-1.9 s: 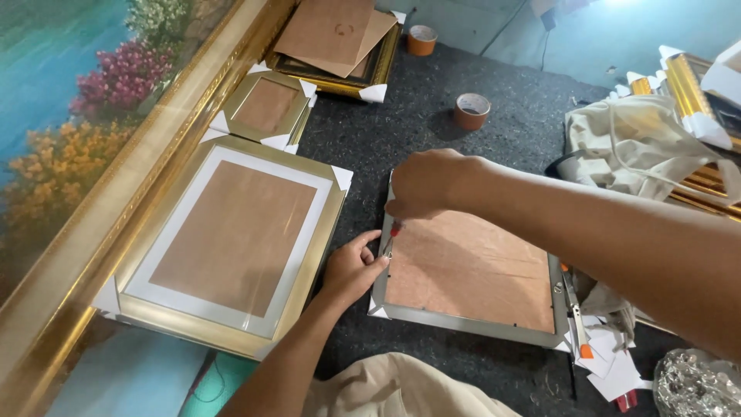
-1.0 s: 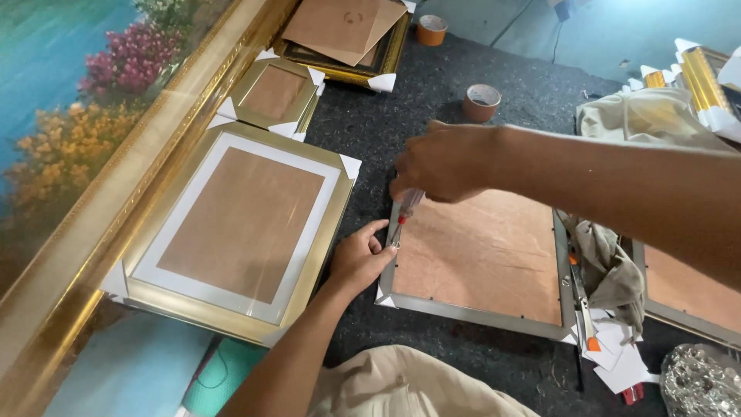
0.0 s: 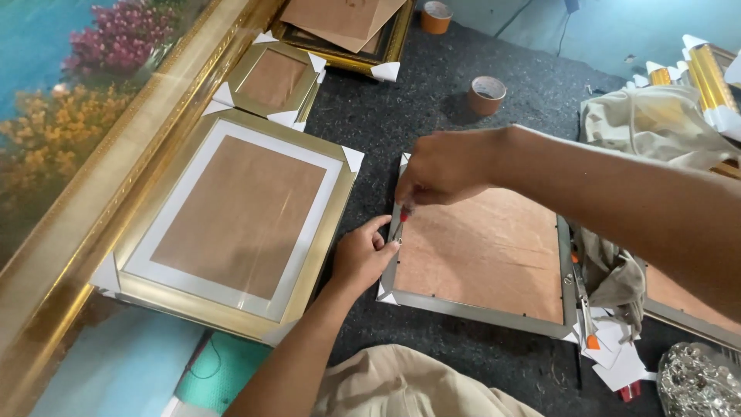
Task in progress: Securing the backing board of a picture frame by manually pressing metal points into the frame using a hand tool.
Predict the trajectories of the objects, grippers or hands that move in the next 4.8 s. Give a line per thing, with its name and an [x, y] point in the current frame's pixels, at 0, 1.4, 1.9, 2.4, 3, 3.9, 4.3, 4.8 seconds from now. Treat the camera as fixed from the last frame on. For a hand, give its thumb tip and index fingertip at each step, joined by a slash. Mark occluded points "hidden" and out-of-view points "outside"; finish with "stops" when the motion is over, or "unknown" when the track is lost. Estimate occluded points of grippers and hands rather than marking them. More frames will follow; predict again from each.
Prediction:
left hand: [396, 248]/[390, 220] [400, 277]/[401, 251] [403, 279]/[401, 244] [401, 280]/[401, 241] [402, 283]/[403, 246] stops
right hand: [408, 205]/[407, 212] [435, 190]/[428, 206] [410, 167]/[436, 189] [413, 208]/[403, 217] [418, 189]/[420, 190] [424, 196]/[424, 209] [415, 202]/[416, 205] [434, 209]/[435, 209]

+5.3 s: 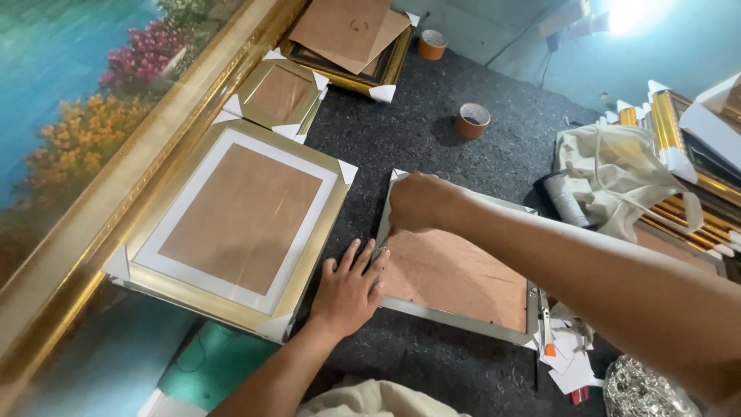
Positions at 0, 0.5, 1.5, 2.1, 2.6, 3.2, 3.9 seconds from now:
right hand: [388, 218]/[403, 220] [401, 224]/[400, 231] [401, 219]/[407, 215] [410, 226]/[402, 231] [421, 224]/[401, 202] [405, 210]/[430, 214] [404, 210]/[425, 213]

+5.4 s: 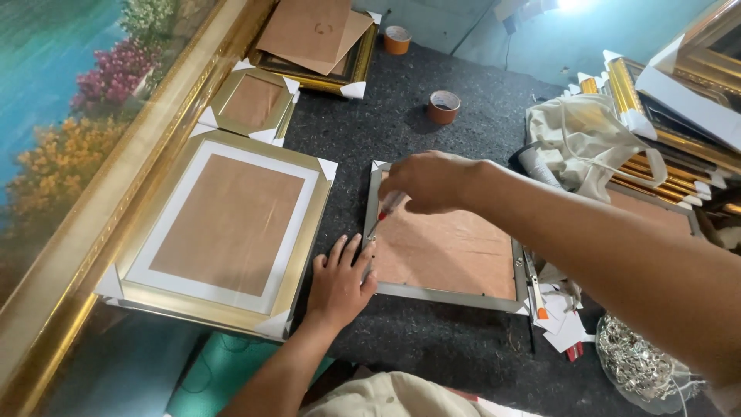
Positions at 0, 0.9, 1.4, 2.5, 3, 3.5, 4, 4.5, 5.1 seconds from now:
right hand: [406, 208]/[388, 199] [393, 209]/[392, 210] [406, 201]/[393, 198] [400, 191]/[408, 196] [386, 199]/[389, 207] [390, 191]/[405, 196] [388, 175]/[404, 192] [385, 188]/[406, 206] [412, 202]/[393, 222]

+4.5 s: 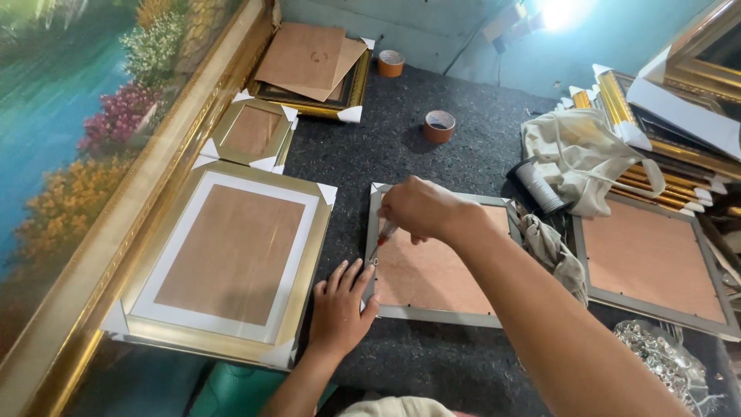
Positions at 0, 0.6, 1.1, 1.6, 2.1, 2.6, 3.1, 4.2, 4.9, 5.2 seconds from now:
right hand: [381, 215]/[402, 232] [407, 229]/[389, 249] [414, 228]/[387, 225] [390, 219]/[401, 222] [386, 226]/[389, 242] [410, 237]/[398, 238] [378, 233]/[406, 229] [390, 235]/[395, 235] [381, 218]/[393, 235] [382, 230]/[399, 222]

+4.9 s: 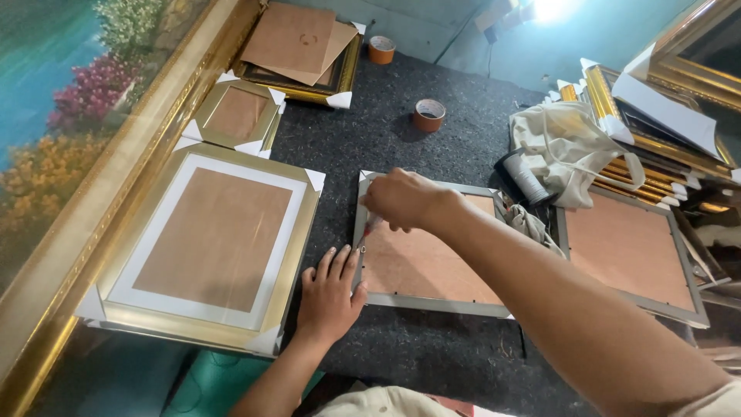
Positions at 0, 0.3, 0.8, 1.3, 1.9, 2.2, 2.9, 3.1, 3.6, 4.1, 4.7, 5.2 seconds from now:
right hand: [371, 204]/[383, 221] [371, 216]/[389, 209] [396, 205]/[404, 219] [387, 219]/[391, 235] [385, 221]/[377, 221] [375, 201]/[392, 219] [381, 200]/[386, 208] [383, 198]/[391, 199] [362, 210]/[375, 214] [378, 220]/[377, 221] [384, 214]/[369, 217] [368, 200]/[387, 203]

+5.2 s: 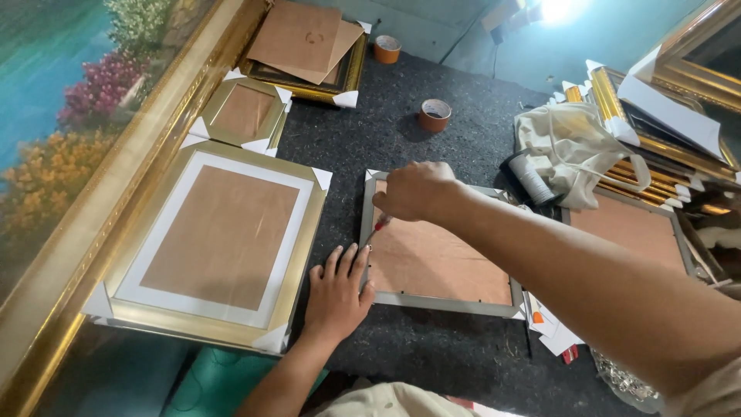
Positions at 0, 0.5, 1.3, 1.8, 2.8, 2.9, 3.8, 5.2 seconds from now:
right hand: [378, 197]/[396, 200] [383, 200]/[394, 212] [379, 202]/[389, 208] [366, 207]/[383, 215] [398, 211]/[384, 204] [409, 204]/[381, 226] [409, 204]/[387, 200] [392, 216]/[390, 216]

